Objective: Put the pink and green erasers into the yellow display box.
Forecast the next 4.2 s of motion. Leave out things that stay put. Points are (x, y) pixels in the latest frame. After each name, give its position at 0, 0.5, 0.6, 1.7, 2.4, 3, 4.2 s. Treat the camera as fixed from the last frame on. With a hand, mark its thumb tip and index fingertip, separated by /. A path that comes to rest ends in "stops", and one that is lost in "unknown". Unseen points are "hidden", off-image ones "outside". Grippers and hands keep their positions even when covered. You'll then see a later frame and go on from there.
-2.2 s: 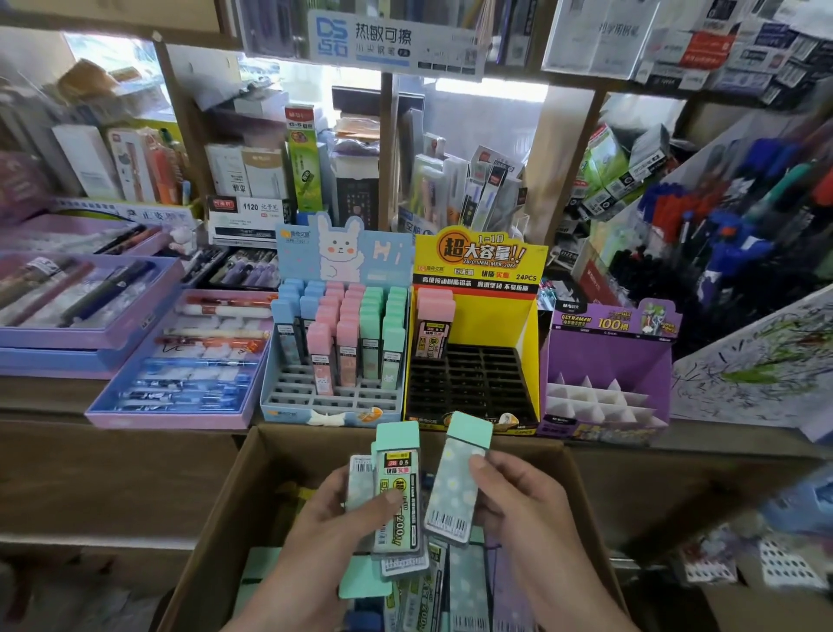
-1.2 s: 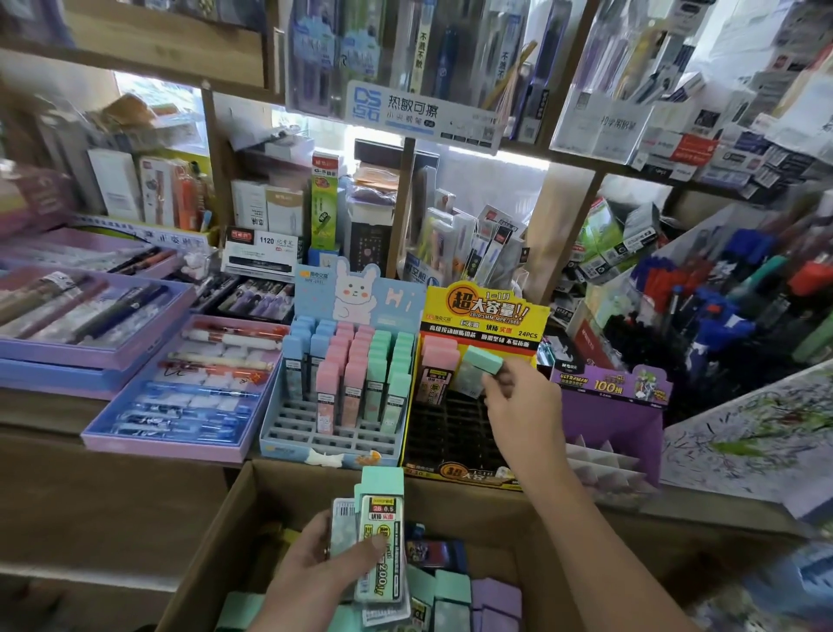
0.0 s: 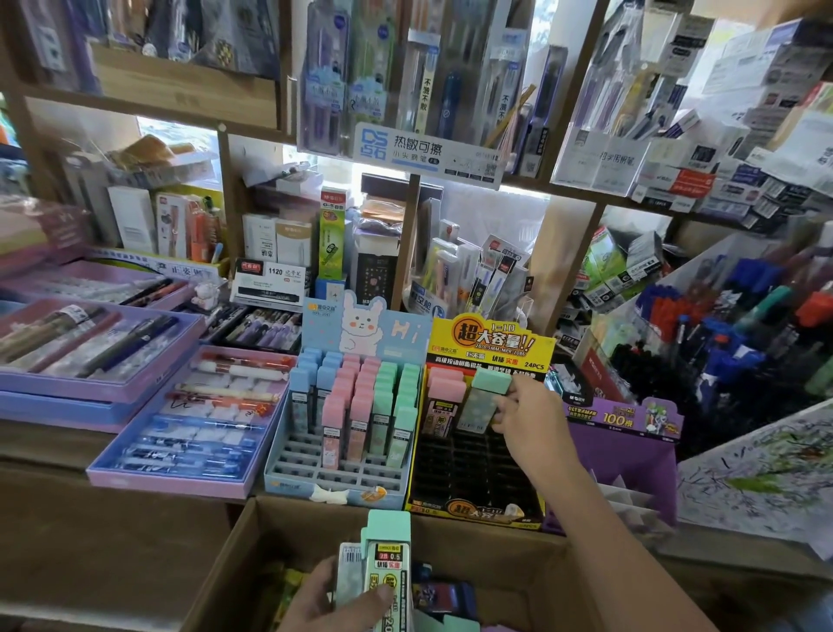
green-capped eraser case: (387, 573) (388, 572) (388, 573) (413, 608) (455, 560) (494, 404) (478, 411)
green-capped eraser case: (349, 581) (349, 580) (351, 581) (357, 618) (356, 608) (350, 595) (350, 589)
left hand: (402, 602)/(386, 573) (402, 607)/(388, 576) (401, 603)/(388, 571) (412, 628)/(402, 557) (385, 584)/(387, 559) stops
right hand: (505, 405)/(495, 405) (501, 398)/(495, 370) (501, 402)/(492, 371) (423, 567)/(406, 557) (462, 531)/(455, 517) (510, 406)/(512, 395) (502, 410)/(492, 380)

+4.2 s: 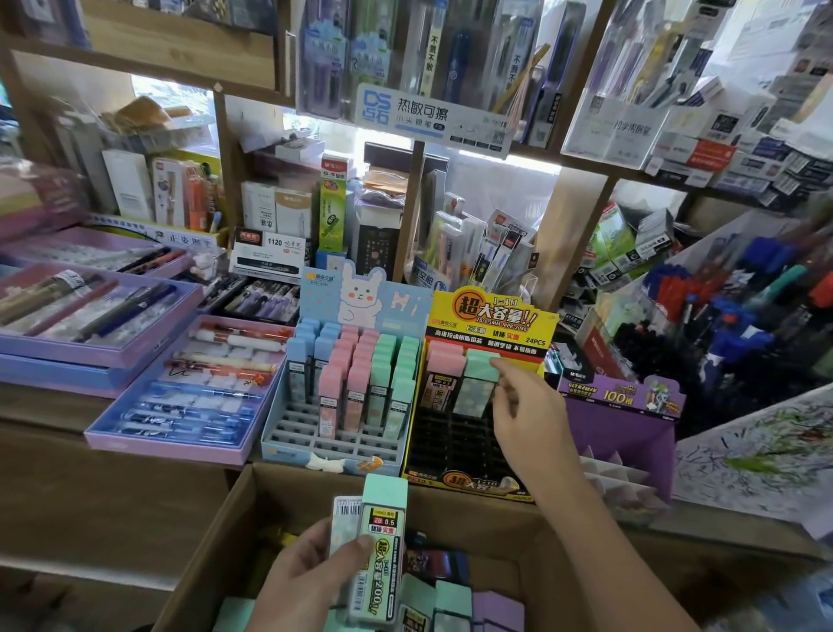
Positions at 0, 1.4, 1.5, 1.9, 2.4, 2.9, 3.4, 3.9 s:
green-capped eraser case: (379, 547) (522, 395) (520, 394) (518, 395) stops
green-capped eraser case: (344, 554) (348, 570) (347, 568) (348, 568) (348, 568) (347, 568) (353, 569) (392, 535)
left hand: (375, 551)/(380, 528) (371, 543)/(384, 527) (371, 542)/(384, 526) (373, 543)/(384, 524) (375, 544)/(385, 528) (367, 542)/(381, 530) (361, 513)/(372, 508) (360, 529)/(362, 542)
right hand: (501, 386)/(492, 355) (541, 372)/(538, 368) (541, 372)/(534, 363) (537, 377)/(530, 365) (542, 364)/(536, 362) (533, 375)/(523, 366) (363, 610)/(372, 608) (439, 538)/(429, 545)

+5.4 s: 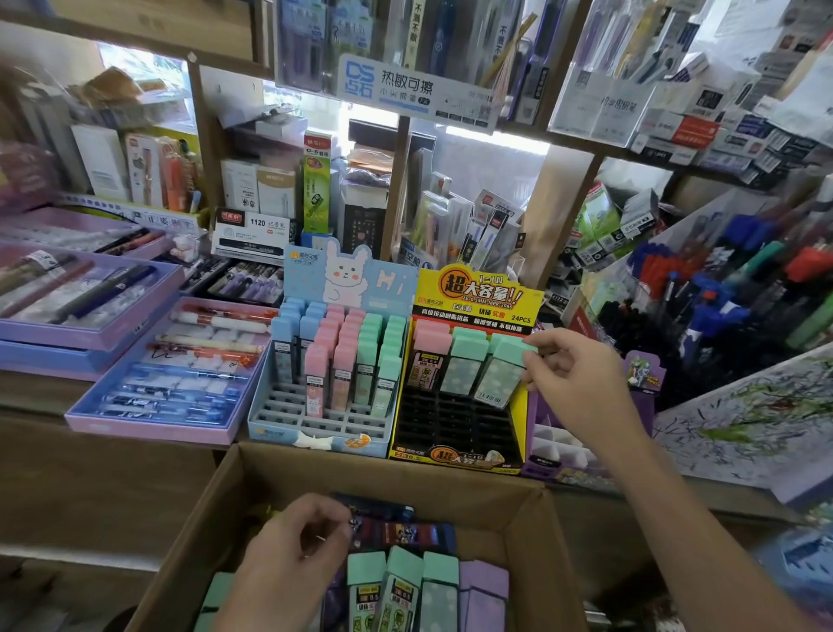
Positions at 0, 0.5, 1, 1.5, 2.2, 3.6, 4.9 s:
green-capped eraser case: (504, 371) (504, 371) (500, 371) (468, 374) stops
green-capped eraser case: (439, 597) (439, 597) (439, 597) (439, 597) (439, 597) (424, 624) (419, 491)
green-capped eraser case: (401, 592) (401, 592) (401, 592) (401, 592) (401, 592) outside (366, 507)
green-capped eraser case: (366, 594) (366, 594) (366, 594) (366, 594) (366, 594) hidden (341, 507)
left hand: (353, 531)/(354, 524) (354, 541)/(356, 534) (356, 546)/(359, 539) (357, 545)/(358, 539) (359, 545)/(358, 540) outside/(361, 582) (356, 486)/(368, 479)
right hand: (530, 353)/(524, 343) (528, 357)/(519, 346) (523, 355)/(514, 348) (490, 354)/(484, 345) (484, 358)/(478, 344) outside/(424, 569) (439, 477)/(429, 455)

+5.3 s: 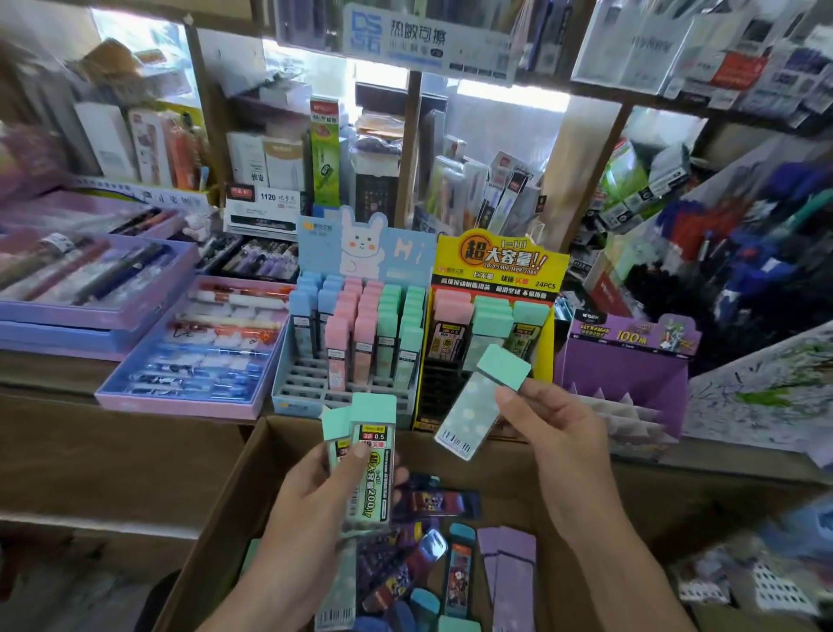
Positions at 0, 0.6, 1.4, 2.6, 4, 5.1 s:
green-capped eraser case: (482, 403) (503, 346) (489, 349) stops
green-capped eraser case: (371, 459) (366, 463) (366, 463) (431, 448) (540, 342) (534, 339)
green-capped eraser case: (340, 459) (335, 459) (334, 461) (354, 486) stops
left hand: (362, 444)/(378, 439) (360, 451)/(368, 438) (361, 453)/(367, 440) (364, 467)/(372, 453) stops
right hand: (507, 394)/(500, 376) (524, 345)/(525, 327) (507, 347)/(512, 343) (444, 446)/(439, 438) (570, 320)/(562, 310) (551, 313)/(544, 315)

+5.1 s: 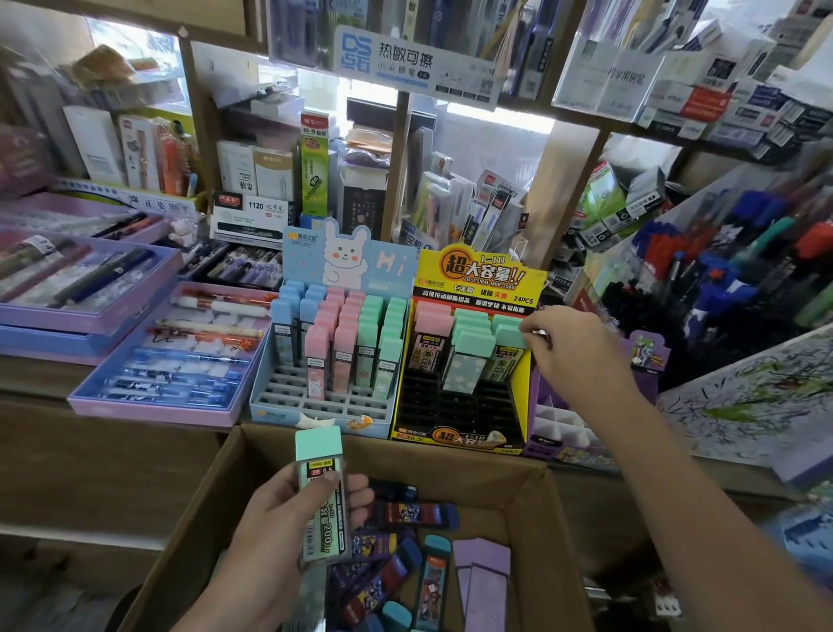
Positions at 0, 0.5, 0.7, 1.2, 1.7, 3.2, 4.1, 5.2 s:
green-capped eraser case: (323, 495) (331, 491) (345, 496) (406, 460) (520, 355) (506, 359) stops
left hand: (335, 478)/(344, 461) (343, 482)/(345, 456) (357, 486)/(364, 469) (367, 532)/(361, 523) (374, 551)/(360, 534) (370, 544)/(360, 530) (352, 613)/(351, 568) outside/(273, 590)
right hand: (527, 328)/(521, 330) (499, 349)/(488, 342) (403, 426)/(398, 409) (431, 437)/(430, 429) (547, 337)/(548, 326) (535, 337)/(524, 324) (430, 543)/(421, 523) outside

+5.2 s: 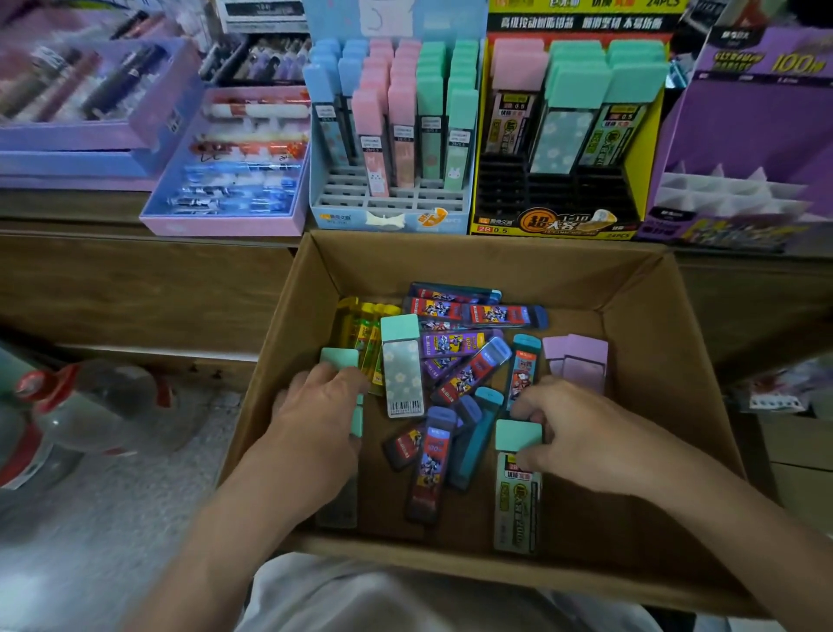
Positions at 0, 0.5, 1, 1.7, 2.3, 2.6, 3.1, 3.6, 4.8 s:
green-capped eraser case: (517, 486) (478, 450) (394, 438) (297, 391) (277, 394) (279, 394) (301, 379) (388, 330) (397, 286)
green-capped eraser case: (341, 450) (385, 451) (401, 422) (290, 356) (275, 365) (279, 368) (301, 358) (403, 305) (411, 281)
green-capped eraser case: (402, 366) (402, 366) (402, 366) (390, 366) (363, 394) (332, 428) (350, 394) (483, 290) (595, 166)
green-capped eraser case: (337, 489) (337, 489) (337, 489) (337, 489) (337, 489) (337, 489) (324, 410) (438, 285) (435, 224)
left hand: (355, 427)/(371, 373) (394, 415)/(394, 385) (418, 393)/(396, 361) (312, 387)/(315, 353) (293, 397)/(294, 359) (296, 398)/(295, 362) (317, 391)/(315, 355) (414, 332)/(410, 303) (447, 298)/(439, 272)
right hand: (510, 458)/(505, 424) (469, 417)/(466, 406) (407, 425)/(405, 377) (390, 375)/(421, 337) (377, 403)/(394, 410) (340, 439)/(348, 432) (366, 407)/(374, 400) (483, 316)/(461, 298) (600, 179)/(583, 178)

